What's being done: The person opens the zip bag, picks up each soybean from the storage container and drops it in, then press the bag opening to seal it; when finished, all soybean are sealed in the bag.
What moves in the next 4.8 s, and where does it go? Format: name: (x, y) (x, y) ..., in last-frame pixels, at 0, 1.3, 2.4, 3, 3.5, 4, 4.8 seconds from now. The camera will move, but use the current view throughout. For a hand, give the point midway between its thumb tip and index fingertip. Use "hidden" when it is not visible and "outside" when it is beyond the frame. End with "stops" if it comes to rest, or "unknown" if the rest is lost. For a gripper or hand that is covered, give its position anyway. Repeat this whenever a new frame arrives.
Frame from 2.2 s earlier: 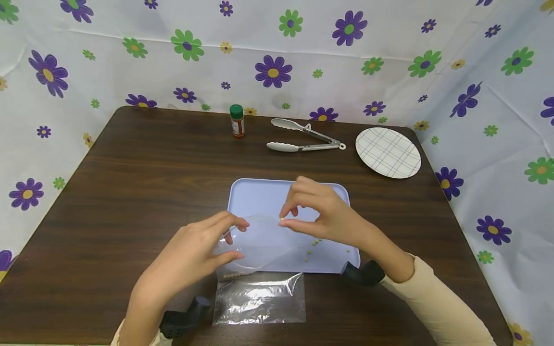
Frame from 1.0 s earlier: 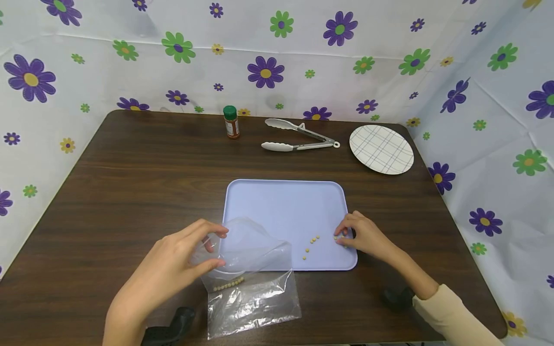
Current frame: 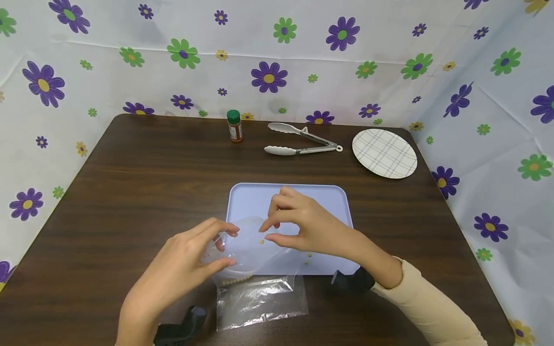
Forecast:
small yellow soybean: (349, 252) (349, 252) (349, 252) (350, 251) (348, 249) (324, 223) hidden
right hand: (265, 237) (347, 242) (322, 230) (353, 254) (350, 254) (325, 230) (312, 225)

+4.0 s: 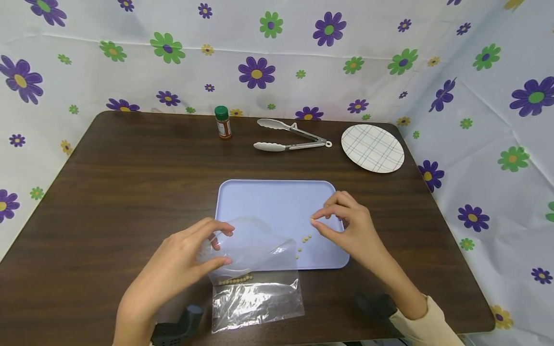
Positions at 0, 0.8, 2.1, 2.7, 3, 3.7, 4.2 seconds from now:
clear plastic zip bag: (255, 274) (249, 274) (248, 273) (247, 275) stops
small yellow soybean: (310, 236) (310, 236) (302, 216) (260, 248) hidden hidden hidden
small yellow soybean: (306, 238) (306, 238) (306, 238) (306, 238) (306, 238) (305, 238) (306, 224)
left hand: (229, 252) (224, 252) (225, 250) (226, 253) (219, 253) stops
right hand: (313, 226) (300, 221) (301, 220) (255, 242) (290, 226) (307, 243) (307, 227)

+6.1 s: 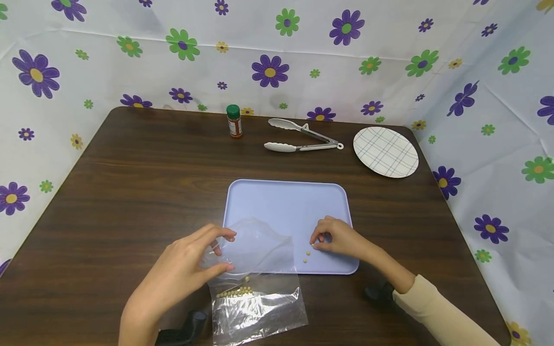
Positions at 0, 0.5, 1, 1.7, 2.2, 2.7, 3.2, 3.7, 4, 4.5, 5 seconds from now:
small yellow soybean: (312, 244) (309, 218) (283, 251) hidden hidden hidden hidden hidden hidden hidden hidden
small yellow soybean: (308, 254) (308, 254) (308, 254) (308, 254) (308, 254) (275, 251) (282, 251) (282, 252) (279, 253) hidden hidden
small yellow soybean: (305, 261) (305, 261) (305, 261) (305, 261) (305, 261) (305, 261) (305, 261) (305, 261) (304, 264) (303, 223) (257, 244)
right hand: (313, 249) (308, 224) (278, 243) (309, 261) (309, 257) (274, 248) (287, 233) (308, 264) (305, 268) (303, 229) (259, 248)

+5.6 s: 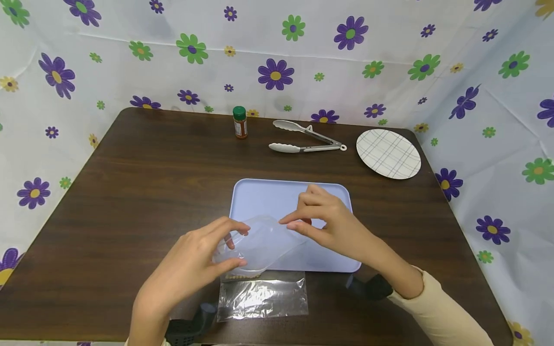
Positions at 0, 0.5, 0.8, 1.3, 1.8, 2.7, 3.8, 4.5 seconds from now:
clear plastic zip bag: (261, 269) (263, 268) (264, 265) (269, 259) (278, 251) (291, 246) stops
left hand: (245, 252) (247, 251) (249, 251) (247, 250) (234, 229) (313, 222) (316, 222) (297, 221)
right hand: (283, 229) (304, 238) (301, 243) (312, 228) (340, 230) (327, 227) (329, 223) (331, 218)

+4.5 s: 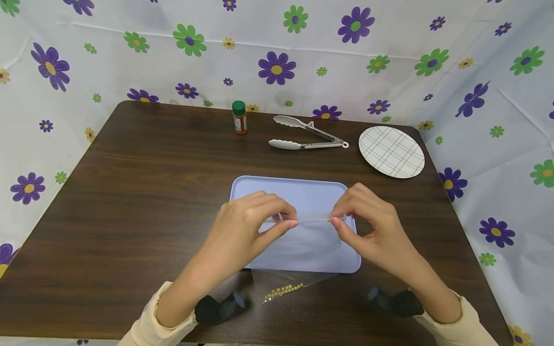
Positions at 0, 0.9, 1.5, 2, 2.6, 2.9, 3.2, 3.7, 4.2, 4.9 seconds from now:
left hand: (296, 225) (306, 226) (284, 230) (264, 228) (256, 224) (252, 225) (248, 221) (244, 226) (234, 228) (240, 231)
right hand: (331, 223) (330, 226) (335, 225) (336, 224) (340, 217) (346, 218) (347, 219) (345, 219) (341, 221) (339, 225)

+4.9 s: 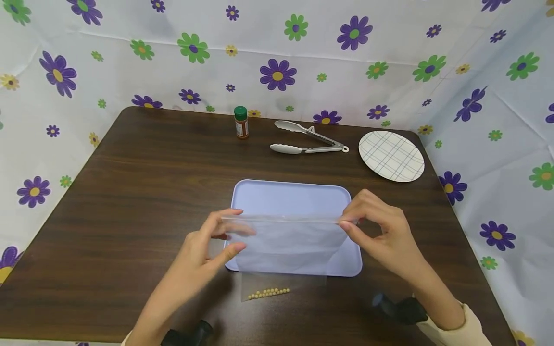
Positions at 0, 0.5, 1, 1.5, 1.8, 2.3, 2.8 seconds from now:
clear plastic zip bag: (284, 254) (267, 272) (177, 272) (176, 228) (177, 226) (183, 228) (184, 228)
left hand: (242, 231) (210, 271) (126, 231) (152, 186) (156, 184) (185, 181) (209, 190)
right hand: (339, 225) (329, 246) (347, 229) (355, 223) (356, 219) (354, 218) (340, 207)

